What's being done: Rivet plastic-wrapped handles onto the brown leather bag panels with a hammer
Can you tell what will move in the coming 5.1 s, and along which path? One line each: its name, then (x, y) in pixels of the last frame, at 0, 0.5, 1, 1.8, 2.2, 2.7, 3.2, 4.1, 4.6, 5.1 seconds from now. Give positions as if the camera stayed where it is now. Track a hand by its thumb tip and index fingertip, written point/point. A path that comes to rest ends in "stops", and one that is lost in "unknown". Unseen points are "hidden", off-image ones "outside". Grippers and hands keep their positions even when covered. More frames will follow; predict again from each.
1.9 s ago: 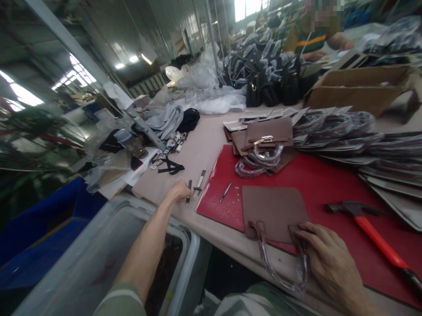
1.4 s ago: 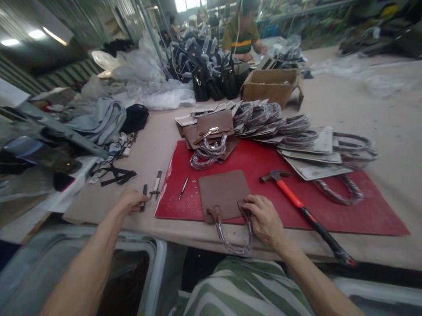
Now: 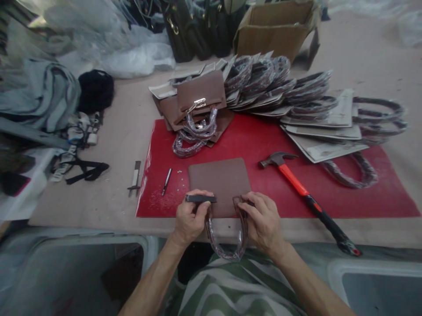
flat black steel punch: (200, 199) (200, 198) (202, 199) (206, 202) (207, 202) (211, 204) (215, 207) (217, 202) (222, 202) (223, 202)
left hand: (206, 202)/(206, 195) (206, 202)/(206, 195) (206, 203)/(207, 196) (211, 205)/(214, 199) (212, 206)/(214, 201) (216, 206)/(219, 203) (220, 206)/(224, 203) (222, 204)/(225, 201) (225, 204)/(229, 201) (226, 204)/(231, 202)
right hand: (249, 212)/(237, 206) (262, 227)/(259, 213) (258, 217)/(246, 222) (253, 216)/(246, 220) (252, 218)/(245, 222) stops

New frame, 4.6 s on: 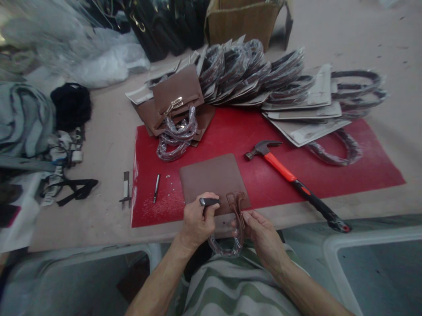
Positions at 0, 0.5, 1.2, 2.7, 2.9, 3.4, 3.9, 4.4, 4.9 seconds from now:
flat black steel punch: (209, 202) (210, 201) (196, 203) (197, 204) (198, 204) (199, 202) (198, 199) (202, 202) (207, 203)
left hand: (213, 202)/(217, 199) (215, 202)/(219, 199) (202, 205)/(205, 200) (203, 205)/(206, 202) (203, 204)/(207, 201) (204, 203)/(208, 200) (205, 202)/(209, 200) (207, 205)/(210, 201) (210, 206)/(213, 202)
right hand: (242, 212)/(238, 217) (241, 213)/(238, 217) (238, 217)/(234, 215) (240, 215)/(236, 219) (241, 214)/(236, 218) (237, 215)/(233, 219) (237, 217)/(232, 219) (240, 227)/(236, 226) (296, 191)/(297, 192)

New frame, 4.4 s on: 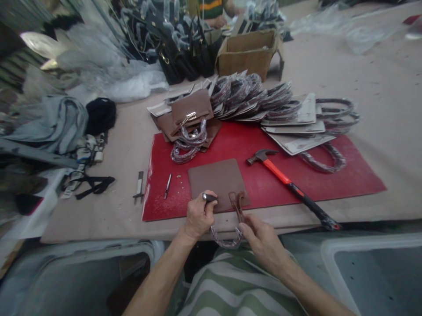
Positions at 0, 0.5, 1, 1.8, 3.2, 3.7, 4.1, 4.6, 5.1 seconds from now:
flat black steel punch: (209, 197) (211, 200) (209, 199) (211, 200) (212, 192) (219, 194) stops
claw hammer with orange and black handle: (288, 183) (287, 184) (289, 197) (279, 192) (244, 180) (244, 181) (264, 184) (267, 209) (282, 196)
right hand: (242, 220)/(238, 222) (291, 192)/(291, 193) (279, 204)/(290, 222) (270, 197)/(281, 209) (237, 186)/(244, 183) (239, 184)/(244, 183) (255, 183)/(262, 195) (273, 210)/(277, 224) (274, 200)/(283, 208)

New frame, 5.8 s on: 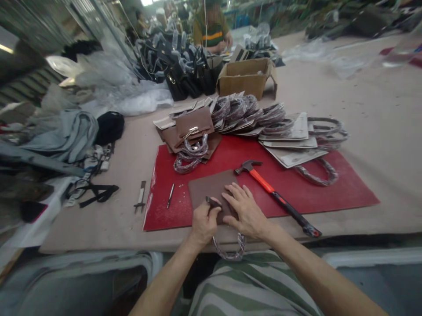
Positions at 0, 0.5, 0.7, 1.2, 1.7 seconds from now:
flat black steel punch: (213, 203) (140, 186) (123, 195) (132, 203) (132, 203)
thin round metal punch: (170, 195) (170, 195) (170, 195) (172, 190) (181, 195)
left hand: (215, 205)/(218, 204) (145, 195)/(147, 197) (130, 202)/(130, 205) (171, 192)/(169, 195) (185, 190)/(181, 191)

